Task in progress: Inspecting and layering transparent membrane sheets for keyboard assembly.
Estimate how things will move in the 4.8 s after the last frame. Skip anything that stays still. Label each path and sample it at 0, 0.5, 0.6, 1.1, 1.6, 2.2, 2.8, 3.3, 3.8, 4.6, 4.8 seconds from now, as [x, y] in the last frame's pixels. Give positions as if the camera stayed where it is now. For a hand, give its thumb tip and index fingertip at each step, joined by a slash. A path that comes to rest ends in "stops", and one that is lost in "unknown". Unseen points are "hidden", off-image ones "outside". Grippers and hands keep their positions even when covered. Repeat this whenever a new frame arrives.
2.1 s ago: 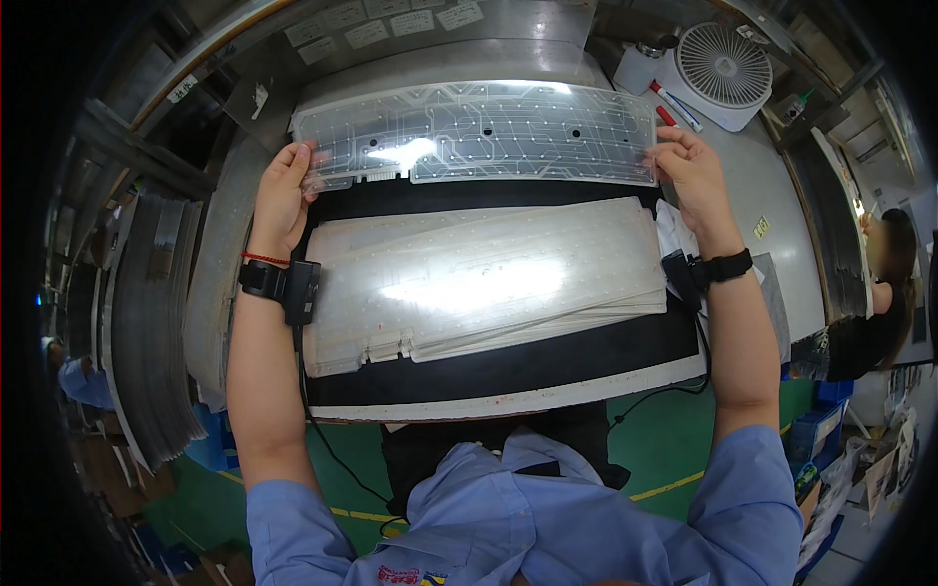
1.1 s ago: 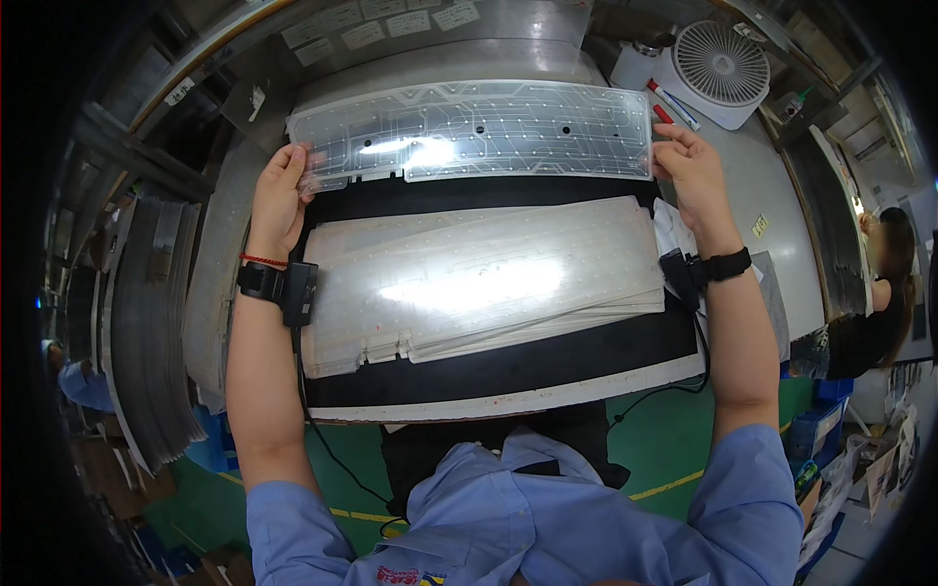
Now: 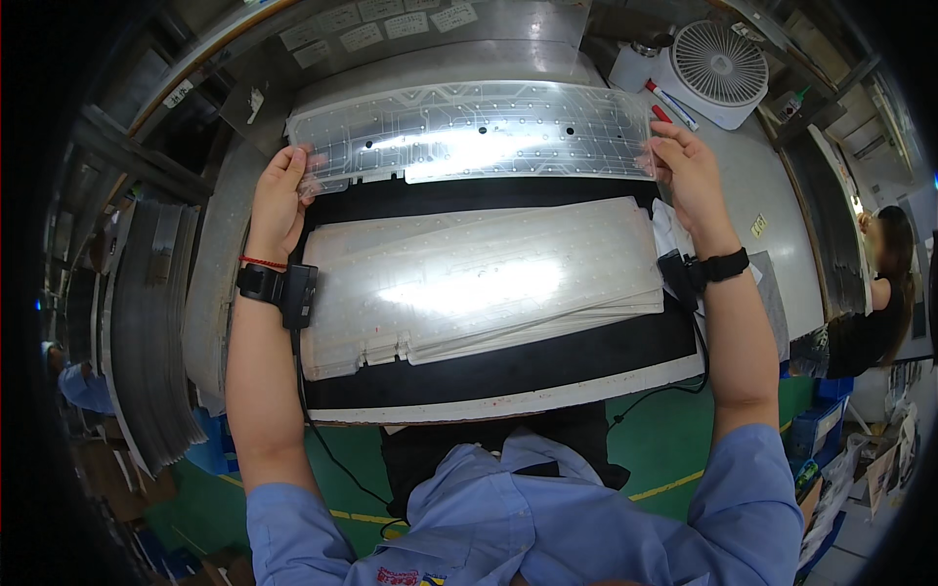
transparent keyboard membrane sheet: [472, 132] [472, 132] [472, 133] [472, 134] [472, 136] [472, 136] [479, 167] [483, 175] [483, 177] [483, 131] [479, 119]
left hand: [299, 150]/[315, 148] [297, 150]/[313, 150] [297, 150]/[313, 150] [298, 150]/[314, 149] [297, 150]/[314, 150] [299, 150]/[314, 150] [313, 154]/[327, 157] [320, 154]/[333, 158] [320, 158]/[334, 159] [297, 154]/[311, 155] [293, 153]/[307, 153]
right hand: [656, 139]/[648, 128] [657, 131]/[650, 121] [650, 137]/[647, 125] [652, 143]/[649, 123] [653, 146]/[651, 125] [647, 139]/[642, 124] [612, 180]/[625, 143] [610, 195]/[619, 165] [610, 194]/[615, 163] [705, 122]/[688, 115] [714, 119]/[695, 112]

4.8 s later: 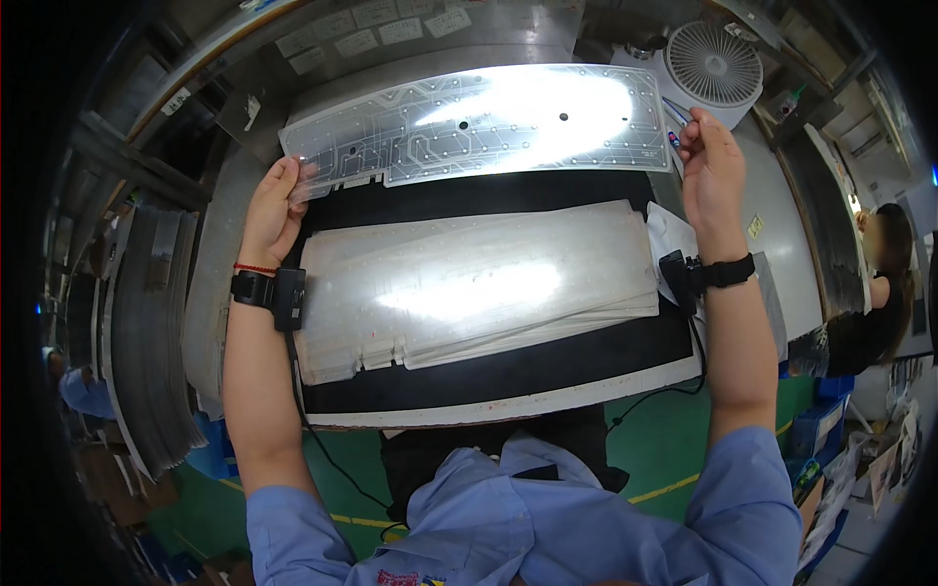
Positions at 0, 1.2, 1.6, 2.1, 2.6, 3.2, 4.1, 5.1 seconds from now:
transparent keyboard membrane sheet: [473, 125] [477, 208] [477, 207] [464, 138] [439, 89] stops
transparent keyboard membrane sheet: hidden hidden hidden [478, 281] [478, 281] [476, 266] [490, 249] [494, 250]
transparent keyboard membrane sheet: hidden hidden hidden hidden hidden [475, 269] [489, 252] [494, 253]
left hand: [290, 160]/[304, 160] [317, 171]/[329, 174] [316, 170]/[328, 174] [284, 159]/[304, 154] [281, 158]/[295, 150] [306, 158]/[328, 156] [389, 240]/[386, 235] [404, 277]/[401, 260]
right hand: [709, 120]/[690, 114] [599, 235]/[588, 185] [605, 216]/[591, 186] [664, 131]/[650, 125] [609, 230]/[599, 202] [623, 166]/[618, 161] [638, 145]/[634, 148] [636, 144]/[628, 145]

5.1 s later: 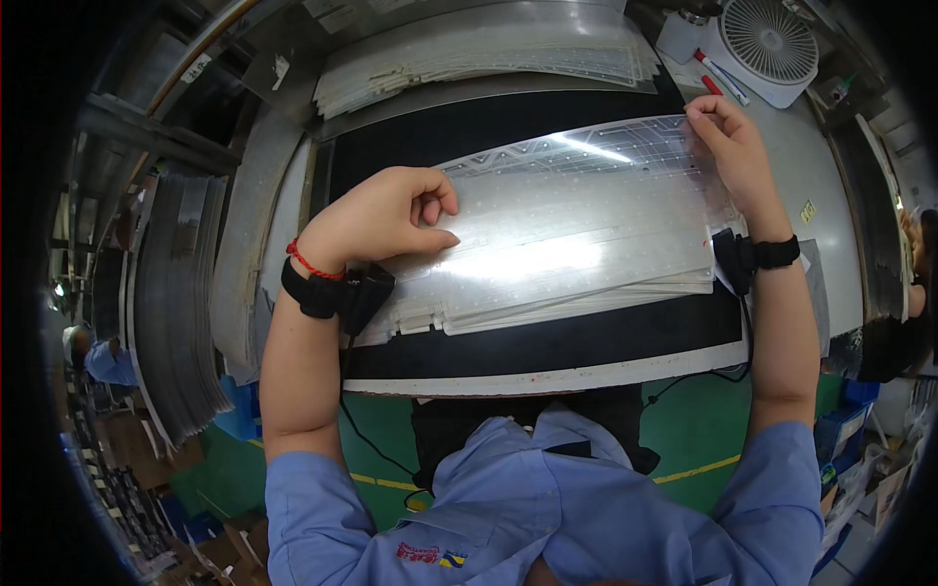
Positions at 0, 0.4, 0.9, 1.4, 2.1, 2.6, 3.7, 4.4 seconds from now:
transparent keyboard membrane sheet: [542, 212] [542, 213] [541, 212] [551, 188] [543, 122] [487, 43] stops
transparent keyboard membrane sheet: [542, 215] [542, 216] [541, 215] [547, 212] [537, 222] [537, 222] [524, 148] [513, 142]
left hand: [447, 237]/[444, 219] [449, 233]/[447, 219] [412, 149]/[415, 169] [442, 238]/[447, 202] [354, 123]/[369, 124] [316, 112]/[329, 102] [344, 121]/[356, 120] [334, 123]/[345, 120]
right hand: [694, 112]/[685, 112] [694, 113]/[685, 113] [696, 111]/[687, 111] [702, 110]/[692, 107] [717, 102]/[707, 97] [701, 108]/[689, 102] [712, 109]/[694, 104] [702, 127]/[694, 106]

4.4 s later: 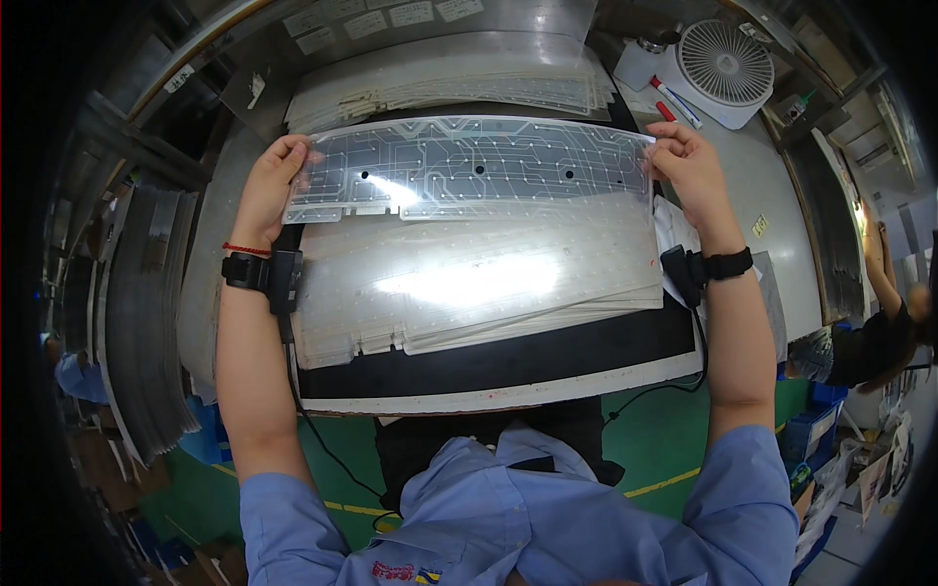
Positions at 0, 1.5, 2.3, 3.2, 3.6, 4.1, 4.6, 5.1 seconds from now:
transparent keyboard membrane sheet: [471, 168] [469, 167] [469, 167] [494, 180] [453, 98] [440, 74] stops
transparent keyboard membrane sheet: hidden hidden hidden hidden [477, 268] [475, 270] [483, 188] [476, 152]
left hand: [302, 146]/[313, 143] [301, 145]/[312, 143] [303, 147]/[313, 145] [332, 162]/[352, 157] [288, 139]/[304, 125] [292, 135]/[309, 129] [316, 144]/[341, 147] [306, 146]/[318, 145]
right hand: [652, 151]/[646, 131] [651, 140]/[647, 126] [661, 133]/[648, 128] [658, 138]/[645, 130] [661, 128]/[652, 127] [617, 204]/[612, 189] [641, 147]/[638, 152] [655, 135]/[646, 127]

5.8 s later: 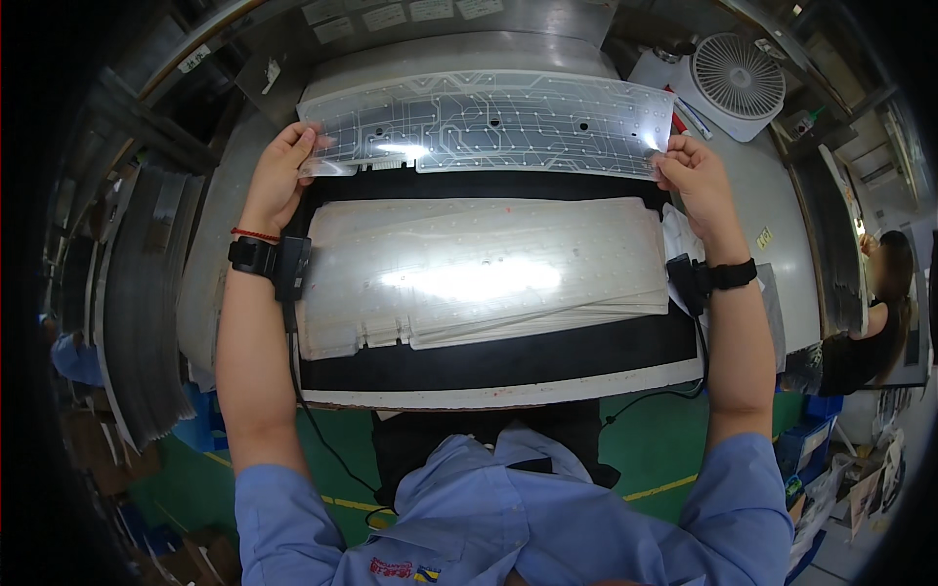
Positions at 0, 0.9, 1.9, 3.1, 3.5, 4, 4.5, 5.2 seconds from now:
transparent keyboard membrane sheet: [487, 123] [485, 123] [484, 123] [471, 125] [470, 125] [458, 72] stops
transparent keyboard membrane sheet: hidden hidden hidden [483, 265] [483, 265] [487, 243] [473, 263] [473, 264]
transparent keyboard membrane sheet: hidden hidden hidden hidden hidden [488, 246] [474, 266] [474, 267]
left hand: [309, 129]/[324, 127] [308, 129]/[322, 126] [308, 130]/[322, 125] [310, 132]/[329, 130] [313, 132]/[327, 128] [304, 120]/[317, 111] [458, 208]/[463, 199] [459, 219]/[464, 221]
right hand: [656, 159]/[655, 149] [656, 164]/[650, 137] [665, 152]/[657, 136] [655, 156]/[649, 138] [625, 221]/[617, 192] [640, 167]/[632, 164] [614, 191]/[603, 181] [608, 193]/[597, 183]

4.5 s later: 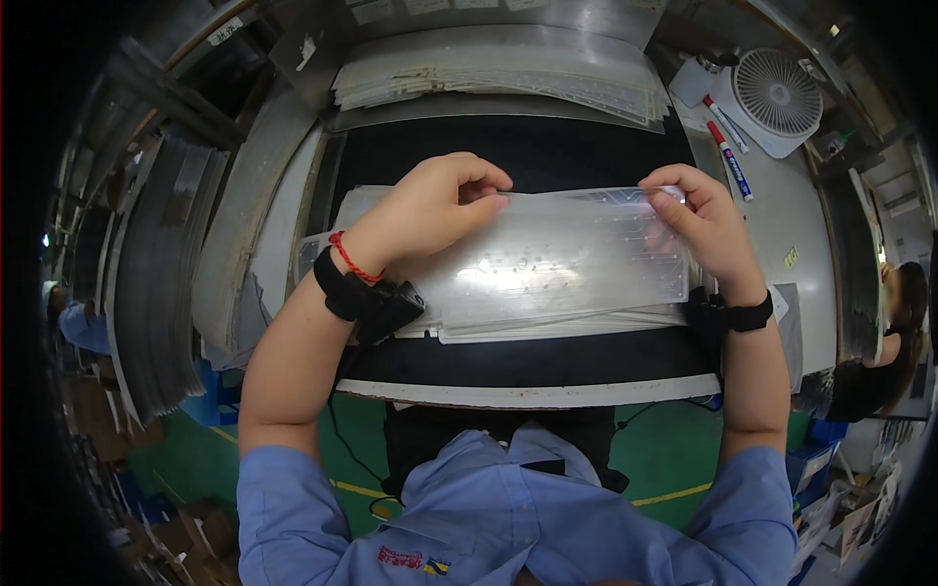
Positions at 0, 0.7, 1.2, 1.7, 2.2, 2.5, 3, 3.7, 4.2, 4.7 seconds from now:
transparent keyboard membrane sheet: [506, 258] [505, 259] [504, 259] [504, 259] [504, 258] [504, 259] [505, 259] [524, 200] [545, 156] [530, 122]
transparent keyboard membrane sheet: [506, 261] [505, 262] [504, 262] [504, 262] [504, 261] [504, 262] [505, 262] [520, 233] [515, 262] [515, 262]
left hand: [498, 202]/[502, 192] [498, 212]/[502, 216] [501, 213]/[501, 214] [496, 207]/[499, 214] [497, 202]/[495, 212] [493, 204]/[497, 214] [503, 203]/[497, 215] [354, 107]/[376, 122] [383, 120]/[403, 128] [354, 111]/[372, 112]
right hand: [656, 198]/[645, 187] [650, 200]/[639, 189] [651, 200]/[640, 189] [651, 201]/[639, 188] [653, 202]/[641, 192] [654, 205]/[641, 195] [654, 202]/[641, 192] [697, 157]/[687, 154] [712, 153]/[701, 150] [710, 152]/[697, 148]

